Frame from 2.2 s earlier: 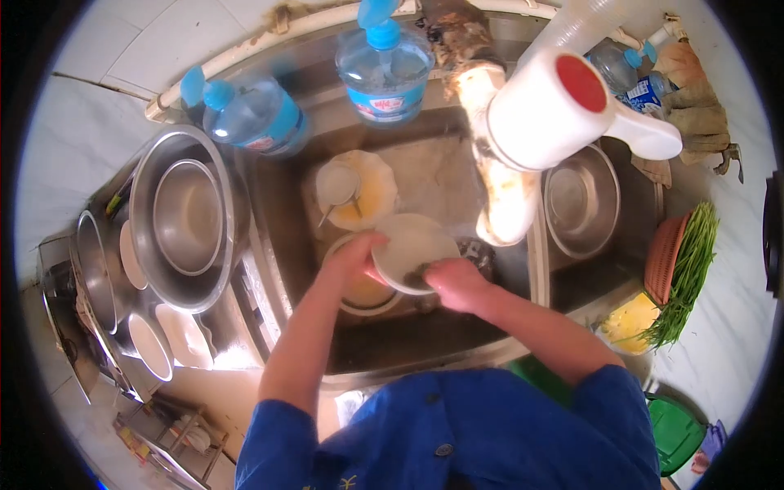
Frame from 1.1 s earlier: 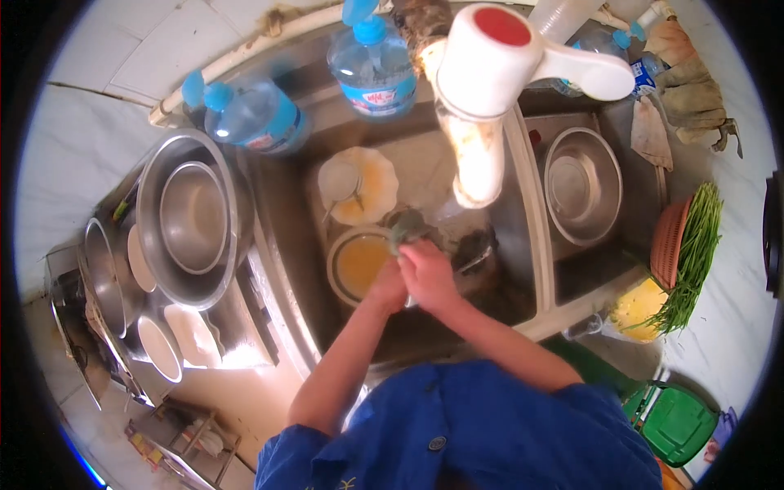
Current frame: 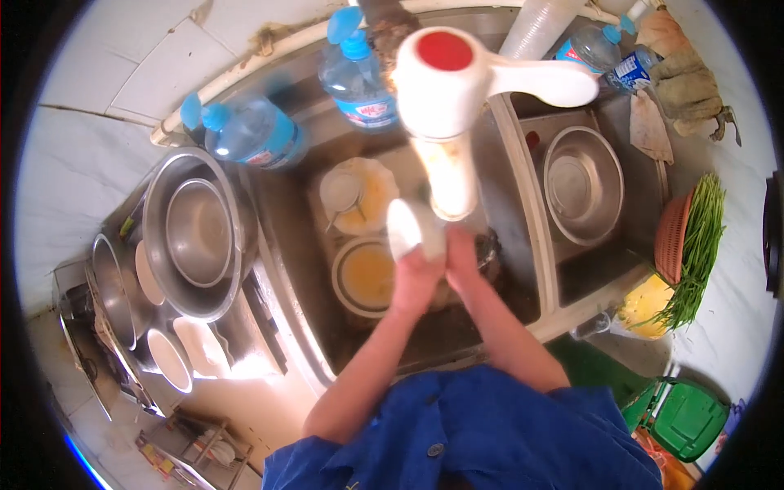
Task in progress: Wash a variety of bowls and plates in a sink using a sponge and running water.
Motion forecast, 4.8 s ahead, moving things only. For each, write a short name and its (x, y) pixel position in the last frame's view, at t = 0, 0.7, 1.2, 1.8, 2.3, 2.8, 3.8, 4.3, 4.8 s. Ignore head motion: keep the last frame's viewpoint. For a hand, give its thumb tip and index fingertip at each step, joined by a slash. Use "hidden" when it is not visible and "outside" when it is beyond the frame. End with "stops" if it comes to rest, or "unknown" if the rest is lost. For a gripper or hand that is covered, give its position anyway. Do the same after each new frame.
plain white bowl: (415, 235) (449, 245) (389, 272) (380, 289) (381, 289) (403, 294) (325, 329) (111, 370) (130, 288)
green scouring sponge: hidden hidden (430, 283) (400, 298) (398, 315) hidden hidden hidden hidden
cream bowl with green rim band: (368, 276) (368, 276) (368, 276) (368, 276) (368, 276) (368, 276) (368, 276) (368, 276) (397, 286)
left hand: (439, 259)/(440, 250) (392, 282)/(393, 261) (383, 290)/(383, 273) (365, 284)/(370, 272) (370, 267)/(383, 271) (370, 303)/(388, 283) (360, 356)/(363, 342) (129, 397)/(120, 383) (151, 299)/(148, 299)
right hand: (444, 231)/(437, 235) (475, 264)/(475, 250) (427, 295)/(434, 282) (404, 315)/(399, 301) (407, 328)/(399, 309) (434, 248)/(442, 241) (402, 296)/(389, 292) (376, 285)/(394, 279) (411, 292)/(420, 290)

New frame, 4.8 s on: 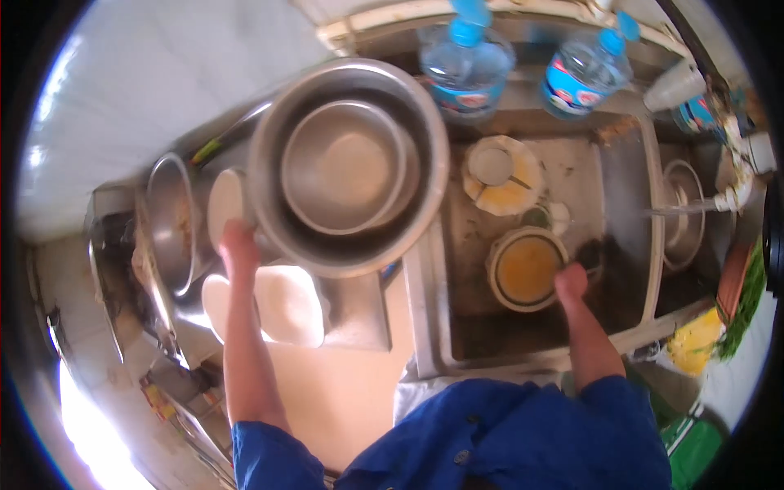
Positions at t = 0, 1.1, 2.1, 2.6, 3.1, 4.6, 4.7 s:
plain white bowl: (228, 208) (294, 179) stops
green scouring sponge: hidden hidden (583, 243) (612, 241) (612, 259) hidden hidden
cream bowl with green rim band: (529, 268) (535, 263) (578, 218) (581, 223) (573, 234) (595, 242) (598, 241)
left hand: (248, 232)/(243, 231) (513, 265)/(501, 264) (569, 223)/(567, 211) (580, 221)/(578, 217) (562, 203)/(563, 209) (644, 214)/(633, 203) (647, 210)/(637, 200)
right hand: (560, 273)/(567, 272) (569, 262)/(580, 261) (589, 267)/(595, 245) (614, 254)/(614, 244) (624, 261)/(617, 248) (629, 210)/(614, 209) (630, 216)/(615, 213)

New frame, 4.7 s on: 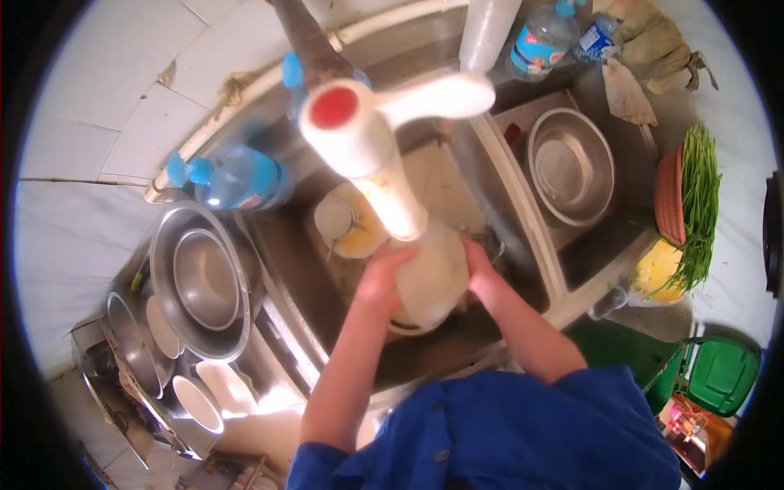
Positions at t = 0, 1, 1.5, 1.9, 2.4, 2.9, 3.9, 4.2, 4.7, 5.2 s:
green scouring sponge: hidden (455, 223) (423, 226) (440, 233) (463, 244) (461, 240) hidden hidden hidden (439, 339)
cream bowl with green rim band: (430, 274) (434, 246) (442, 281) (432, 272) (425, 223) (421, 224) (432, 275) (414, 253) (404, 284) (363, 342)
left hand: (419, 253)/(423, 236) (431, 246)/(427, 230) (447, 290)/(449, 280) (429, 296)/(434, 277) (439, 217)/(428, 210) (436, 222)/(425, 208) (427, 250)/(431, 237) (429, 269)/(431, 264) (400, 335)/(395, 315) (351, 363)/(348, 350)
right hand: (453, 239)/(435, 243) (459, 233)/(459, 226) (428, 236)/(426, 235) (448, 237)/(433, 239) (448, 253)/(451, 258) (453, 249)/(460, 252) (447, 251)/(434, 250) (446, 253)/(440, 252) (441, 295)/(438, 282) (423, 316)/(421, 304)

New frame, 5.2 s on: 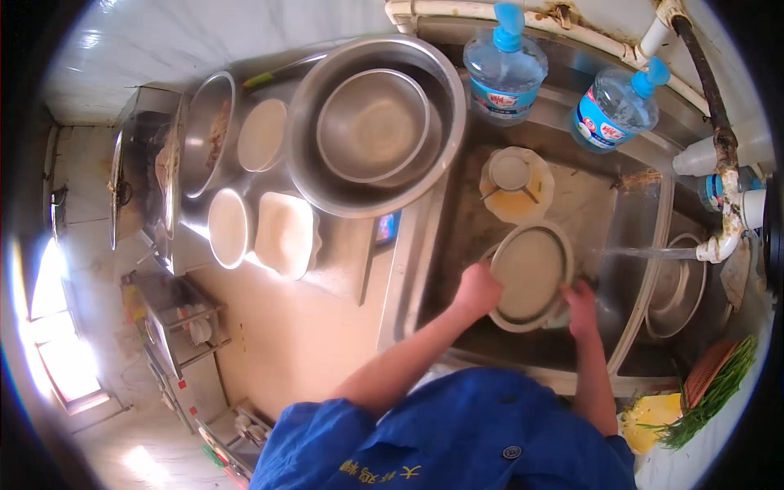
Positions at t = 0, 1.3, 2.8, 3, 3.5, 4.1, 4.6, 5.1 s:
green scouring sponge: (557, 316) hidden (600, 267) (610, 263) (631, 252) (626, 243) (622, 236) (622, 250)
cream bowl with green rim band: (530, 274) (284, 224) stops
cream bowl with dark rim band: hidden (544, 271) (554, 243) (537, 260) (561, 283) (545, 272) (567, 263) (567, 227)
left hand: (491, 286)/(492, 272) (290, 273)/(299, 268) (562, 231)/(565, 231) (553, 218)/(556, 227) (588, 284)/(591, 280) (601, 285)/(606, 269) (623, 265)/(620, 253) (613, 260)/(610, 252)
right hand: (563, 288)/(563, 278) (562, 281)/(561, 269) (595, 287)/(593, 279) (590, 291)/(585, 275) (623, 250)/(626, 251) (595, 237)/(591, 232) (617, 249)/(608, 241) (623, 256)/(615, 251)

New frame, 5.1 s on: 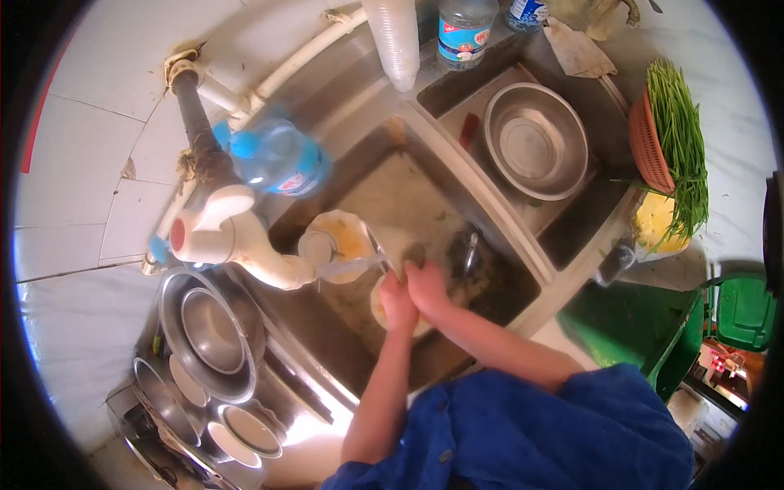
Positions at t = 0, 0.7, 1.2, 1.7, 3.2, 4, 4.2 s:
green scouring sponge: (415, 256) (360, 298) hidden hidden (439, 285) (458, 265) (464, 259)
cream bowl with dark rim band: (391, 263) (394, 324) (408, 297) (410, 288) (369, 280) (421, 271) (395, 284)
left hand: (410, 279)/(405, 272) (403, 321)/(399, 303) (411, 343)/(410, 317) (414, 297)/(415, 283) (386, 298)/(383, 281) (391, 300)/(391, 285) (379, 318)/(375, 299)
right hand: (418, 263)/(413, 262) (372, 289)/(370, 281) (416, 244)/(405, 249) (394, 259)/(389, 252) (434, 261)/(426, 269) (459, 279)/(454, 261) (459, 273)/(459, 250)

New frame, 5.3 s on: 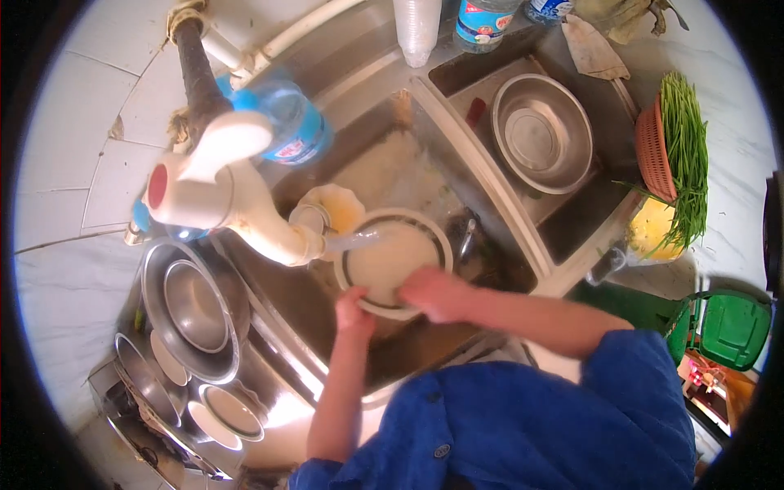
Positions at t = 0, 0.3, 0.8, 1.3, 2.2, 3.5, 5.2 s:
green scouring sponge: (392, 294) (371, 306) (420, 244) (377, 250) hidden hidden hidden
cream bowl with dark rim band: (393, 261) (389, 257) (403, 299) (400, 299) (369, 275) (235, 480) outside
left hand: (365, 287)/(369, 276) (359, 288)/(362, 276) (344, 277)/(366, 273) (412, 299)/(410, 278) (398, 291)/(391, 271) outside outside
right hand: (413, 307)/(405, 299) (395, 304)/(394, 299) (415, 272)/(404, 248) (381, 265)/(381, 247) (399, 256)/(392, 237) (245, 488)/(244, 476) (209, 417)/(209, 409)

